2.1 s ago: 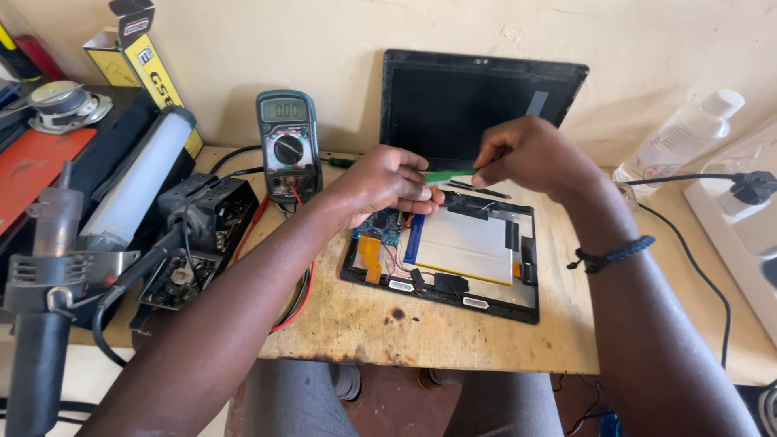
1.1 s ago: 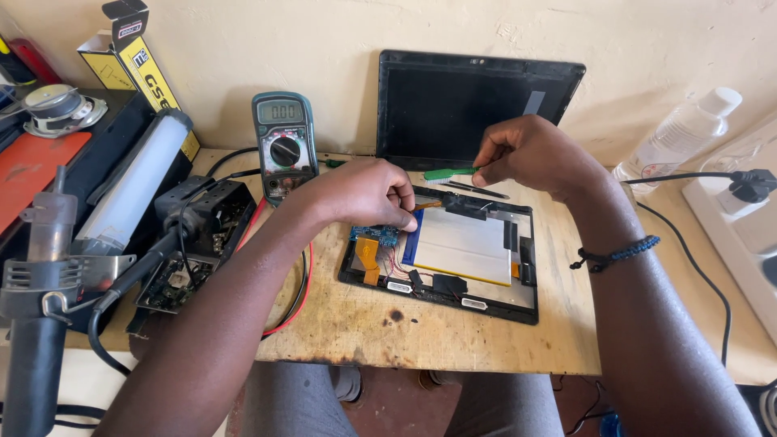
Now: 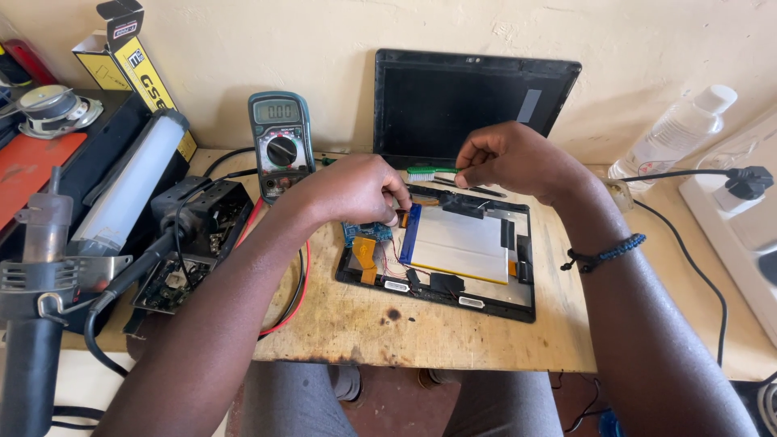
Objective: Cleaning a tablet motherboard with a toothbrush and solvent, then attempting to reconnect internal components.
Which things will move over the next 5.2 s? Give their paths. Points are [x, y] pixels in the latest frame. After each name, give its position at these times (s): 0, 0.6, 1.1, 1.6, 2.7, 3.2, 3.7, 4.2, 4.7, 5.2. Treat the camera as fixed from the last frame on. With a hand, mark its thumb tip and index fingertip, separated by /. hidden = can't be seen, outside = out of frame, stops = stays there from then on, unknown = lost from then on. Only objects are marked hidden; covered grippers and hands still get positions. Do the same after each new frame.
green toothbrush: [469, 171] [467, 171] [471, 177] [456, 195] [468, 184] [462, 199] stops
left hand: [394, 223]/[408, 214] [392, 219]/[395, 225] [398, 221]/[399, 225] [398, 221]/[406, 218] [404, 228]/[411, 222] [413, 232]/[414, 222] [408, 231]/[414, 223] stops
right hand: [464, 181]/[454, 173] [463, 182]/[453, 173] [469, 186]/[457, 179] [451, 203]/[444, 193] [465, 193]/[457, 184] [458, 207]/[452, 198] stops

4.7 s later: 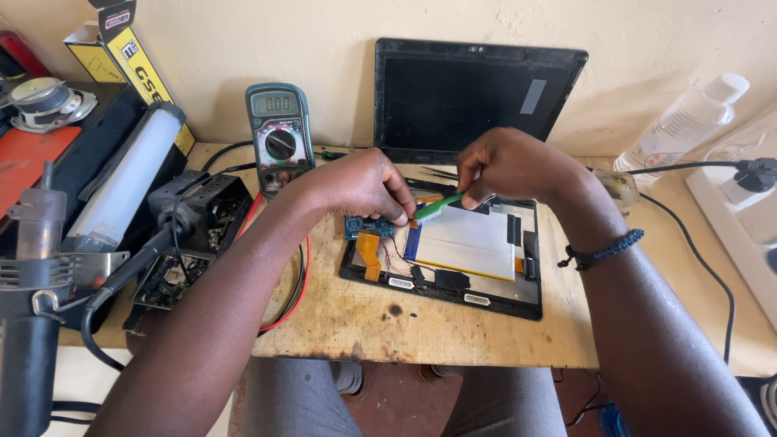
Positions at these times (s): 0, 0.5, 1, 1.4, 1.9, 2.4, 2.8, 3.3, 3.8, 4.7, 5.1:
green toothbrush: [466, 194] [467, 191] [474, 171] [463, 187] [433, 214] [437, 214] [433, 217] [421, 208] [427, 215] [417, 216] [417, 223]
left hand: [406, 223]/[417, 213] [406, 222]/[416, 213] [385, 214]/[398, 205] [363, 255]/[374, 239] [371, 253]/[399, 242] [367, 250]/[398, 237] [366, 250]/[401, 238] [363, 248]/[399, 238] [366, 248]/[401, 238] [376, 253]/[396, 242] [374, 255]/[394, 243]
right hand: [465, 199]/[456, 194] [464, 197]/[457, 192] [469, 182]/[461, 173] [453, 203]/[448, 190] [431, 228]/[420, 216] [437, 225]/[427, 220] [433, 224]/[426, 221] [420, 216]/[414, 213] [428, 222]/[422, 219] [415, 229]/[403, 222] [417, 230]/[402, 224]

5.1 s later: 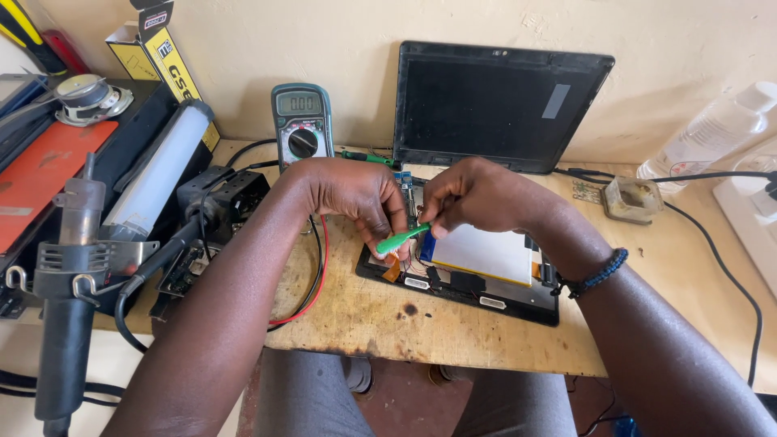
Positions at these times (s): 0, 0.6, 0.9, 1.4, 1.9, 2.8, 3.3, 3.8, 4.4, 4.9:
green toothbrush: [435, 225] [436, 225] [436, 223] [443, 217] [478, 153] [550, 104] [560, 93] [566, 92] [500, 122] [472, 149]
left hand: [392, 255]/[411, 244] [391, 252]/[410, 241] [391, 256]/[411, 243] [391, 255]/[413, 243] [398, 245]/[416, 234] [418, 133]/[423, 135] [422, 140]/[425, 142] [419, 140]/[420, 140] [427, 133]/[432, 131] [443, 143]/[443, 124]
right hand: [434, 232]/[419, 226] [434, 233]/[421, 226] [435, 231]/[421, 223] [443, 223]/[429, 215] [468, 167]/[464, 146] [537, 66]/[520, 103] [539, 65]/[527, 101] [539, 70]/[528, 101] [473, 117]/[480, 141] [451, 153]/[455, 155]

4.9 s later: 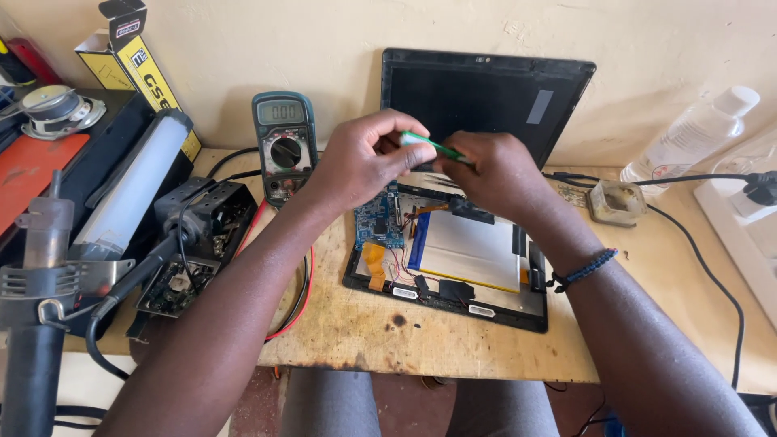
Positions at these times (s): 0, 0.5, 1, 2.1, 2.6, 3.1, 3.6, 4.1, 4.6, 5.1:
green toothbrush: [459, 157] [454, 146] [462, 163] [434, 142] [378, 99] [356, 106] [361, 109] [370, 131] [378, 151] [378, 151]
left hand: [429, 152]/[429, 132] [414, 135]/[409, 136] [415, 140]/[412, 143] [354, 108]/[359, 98] [360, 85]/[366, 86] [357, 95]/[344, 106] [351, 94]/[369, 105] [376, 130]/[383, 146] [378, 184]/[364, 193] [390, 194]/[373, 170]
right hand: [438, 160]/[442, 163] [466, 153]/[453, 140] [472, 169]/[461, 161] [447, 154]/[433, 135] [431, 152]/[425, 131] [437, 154]/[428, 138] [444, 160]/[430, 139] [445, 159]/[432, 139] [467, 168]/[454, 161] [442, 198]/[427, 191]

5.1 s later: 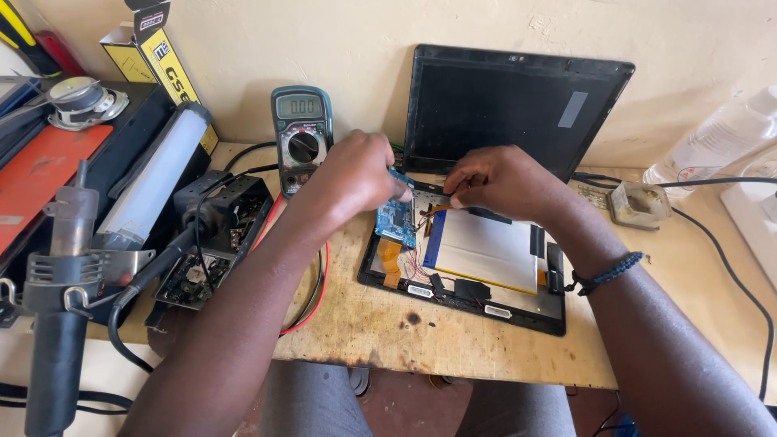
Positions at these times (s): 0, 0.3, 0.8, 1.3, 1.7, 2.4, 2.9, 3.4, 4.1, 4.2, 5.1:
left hand: [404, 190]/[388, 166] [409, 185]/[404, 159] [417, 186]/[419, 164] [412, 191]/[416, 170] [412, 195]/[418, 173] [399, 191]/[410, 169] [383, 188]/[393, 179] [380, 179]/[393, 179] [380, 181]/[397, 185] [378, 182]/[395, 188] [386, 199]/[394, 199]
right hand: [457, 195]/[442, 188] [451, 205]/[437, 198] [454, 203]/[451, 198] [452, 198]/[452, 193] [454, 194]/[455, 191] [456, 192]/[450, 191] [420, 208]/[411, 180] [428, 207]/[415, 179] [427, 208]/[414, 182] [430, 207]/[413, 182] [430, 206]/[420, 185]

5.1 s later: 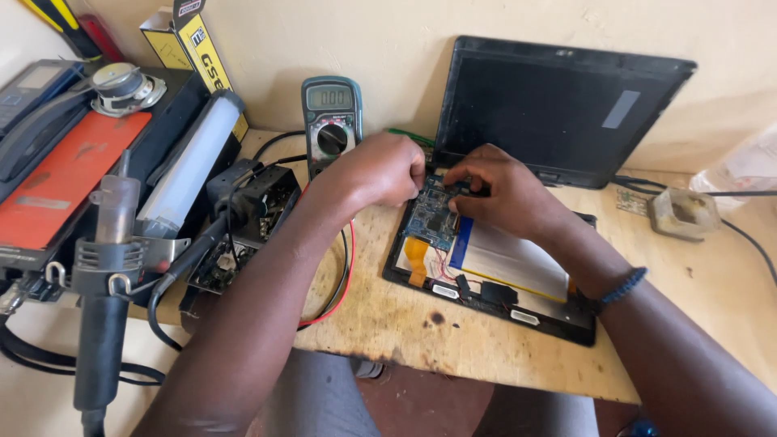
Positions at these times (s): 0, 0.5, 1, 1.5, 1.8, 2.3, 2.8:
left hand: [412, 194]/[420, 194] [408, 191]/[413, 205] [404, 193]/[416, 202] [406, 203]/[416, 195] [406, 206]/[416, 195] [406, 209]/[415, 195] [407, 198]/[416, 194]
right hand: [457, 203]/[448, 180] [458, 188]/[449, 176] [451, 195]/[445, 175] [446, 198]/[441, 175] [446, 194]/[442, 174] stops

